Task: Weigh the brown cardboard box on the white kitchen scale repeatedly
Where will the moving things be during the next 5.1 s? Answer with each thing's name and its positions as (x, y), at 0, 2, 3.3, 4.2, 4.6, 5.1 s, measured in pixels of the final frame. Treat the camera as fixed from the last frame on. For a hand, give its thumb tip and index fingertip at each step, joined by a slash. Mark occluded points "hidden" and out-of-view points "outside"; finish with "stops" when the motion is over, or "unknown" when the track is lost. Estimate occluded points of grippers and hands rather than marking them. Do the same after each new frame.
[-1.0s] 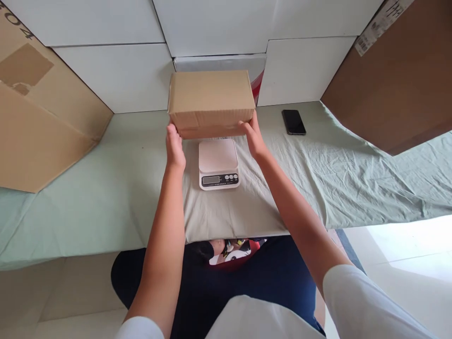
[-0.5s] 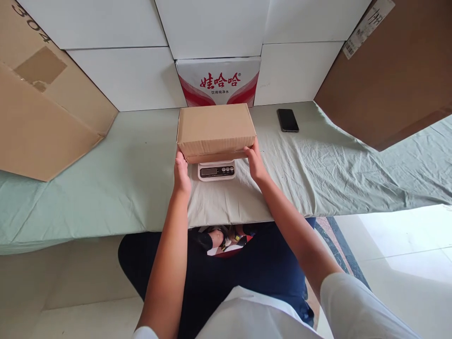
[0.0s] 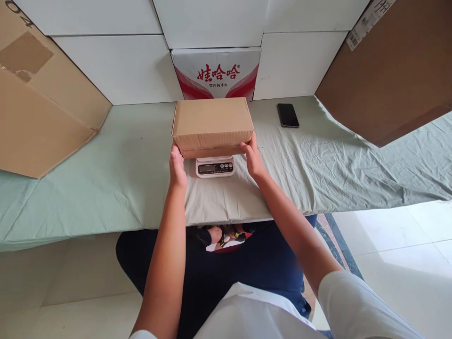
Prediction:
small brown cardboard box: (213, 126) (213, 107) (213, 107) (209, 98) (213, 106) (212, 106)
left hand: (170, 153)/(183, 134) (169, 114)/(184, 110) (162, 152)/(172, 133) (171, 107)/(184, 104) (172, 112)/(184, 109) (178, 113)/(190, 111)
right hand: (241, 142)/(242, 123) (241, 111)/(239, 104) (247, 141)/(253, 120) (234, 103)/(234, 92) (238, 109)/(239, 103) (234, 112)/(233, 106)

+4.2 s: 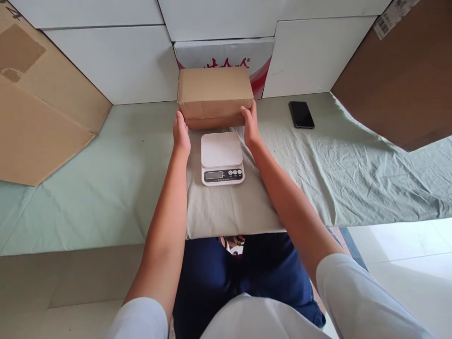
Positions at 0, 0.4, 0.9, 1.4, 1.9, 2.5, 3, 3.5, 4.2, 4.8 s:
small brown cardboard box: (215, 96) (219, 105) (218, 105) (219, 115) (221, 127) stops
left hand: (174, 108)/(188, 103) (175, 113)/(188, 109) (182, 115)/(195, 111) (170, 155)/(185, 133) (175, 159)/(191, 142) (176, 159)/(191, 143) (176, 159)/(190, 141) (171, 159)/(184, 139) (167, 161)/(175, 137) (169, 159)/(179, 135)
right hand: (245, 102)/(244, 90) (248, 109)/(248, 101) (243, 112)/(242, 104) (255, 147)/(255, 120) (253, 154)/(256, 129) (253, 154)/(253, 130) (254, 154)/(254, 129) (257, 152)/(258, 127) (262, 145)/(267, 126) (264, 143)/(264, 125)

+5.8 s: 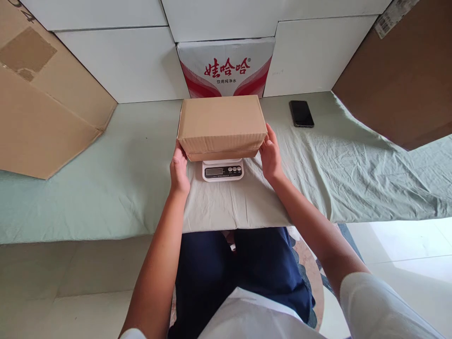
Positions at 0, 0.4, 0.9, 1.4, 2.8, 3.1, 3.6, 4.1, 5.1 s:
small brown cardboard box: (222, 126) (222, 126) (225, 117) (218, 103) (220, 106) (216, 104) (224, 108) (222, 126) (222, 126)
left hand: (172, 158)/(184, 135) (172, 160)/(184, 137) (177, 151)/(191, 129) (183, 115)/(194, 112) (182, 115)/(194, 109) (181, 113)/(192, 108) (181, 138)/(190, 118) (178, 163)/(183, 137) (178, 166)/(184, 139)
right hand: (266, 141)/(264, 123) (264, 144)/(261, 123) (262, 137)/(259, 114) (246, 103)/(247, 99) (245, 111)/(242, 102) (242, 111)/(239, 99) (249, 133)/(254, 107) (249, 147)/(256, 118) (251, 150)/(254, 128)

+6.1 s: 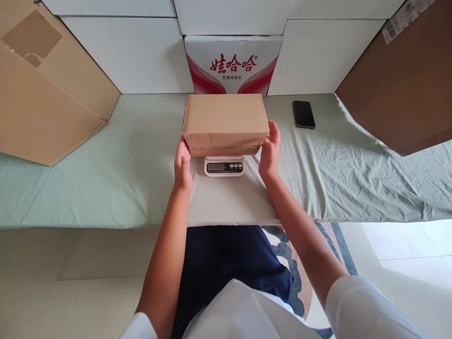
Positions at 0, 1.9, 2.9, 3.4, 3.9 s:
small brown cardboard box: (226, 123) (226, 101) (225, 102) (225, 102) (227, 98)
left hand: (181, 158)/(186, 133) (193, 112)/(200, 104) (189, 113)/(198, 105) (190, 114)/(200, 106) (192, 115)/(195, 105)
right hand: (264, 140)/(270, 122) (250, 109)/(253, 98) (248, 119)/(259, 107) (249, 118)/(258, 107) (249, 116)/(253, 107)

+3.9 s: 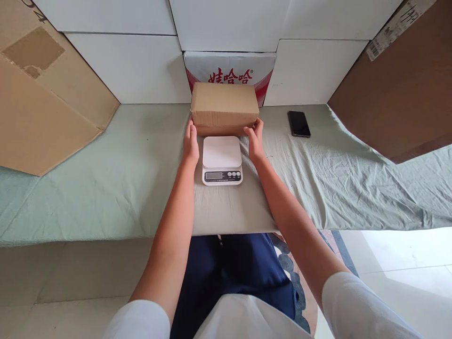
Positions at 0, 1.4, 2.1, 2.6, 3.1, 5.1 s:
small brown cardboard box: (225, 108) (224, 134) (224, 134) (224, 134) (223, 134) (225, 109)
left hand: (190, 124)/(193, 115) (179, 164)/(182, 142) (175, 163)/(184, 142) (178, 163)/(190, 143) (183, 162)/(189, 142) (191, 120)/(200, 118)
right hand: (246, 125)/(250, 117) (258, 160)/(268, 142) (274, 151)/(273, 141) (264, 151)/(268, 134) (256, 153)/(253, 137) (248, 118)/(248, 109)

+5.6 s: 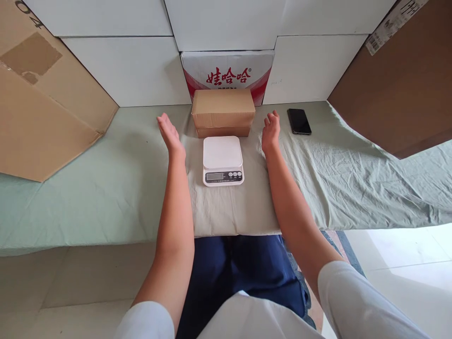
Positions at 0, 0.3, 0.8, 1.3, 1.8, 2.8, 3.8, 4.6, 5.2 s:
small brown cardboard box: (223, 112) (223, 112) (220, 107) (226, 126) (226, 131) (226, 130) (225, 130) (227, 113) (221, 111)
left hand: (158, 120)/(168, 110) (178, 120)/(189, 114) (187, 120)/(195, 113) (183, 160)/(187, 138) (185, 160)/(190, 141) (184, 159)/(187, 141) (173, 159)/(178, 140) (186, 140)/(195, 129) (190, 120)/(198, 117)
right hand: (271, 115)/(269, 108) (260, 117)/(255, 112) (248, 115)/(243, 106) (265, 146)/(252, 131) (266, 148)/(256, 133) (260, 149)/(256, 135) (269, 145)/(263, 133) (259, 128)/(259, 110) (244, 116)/(245, 107)

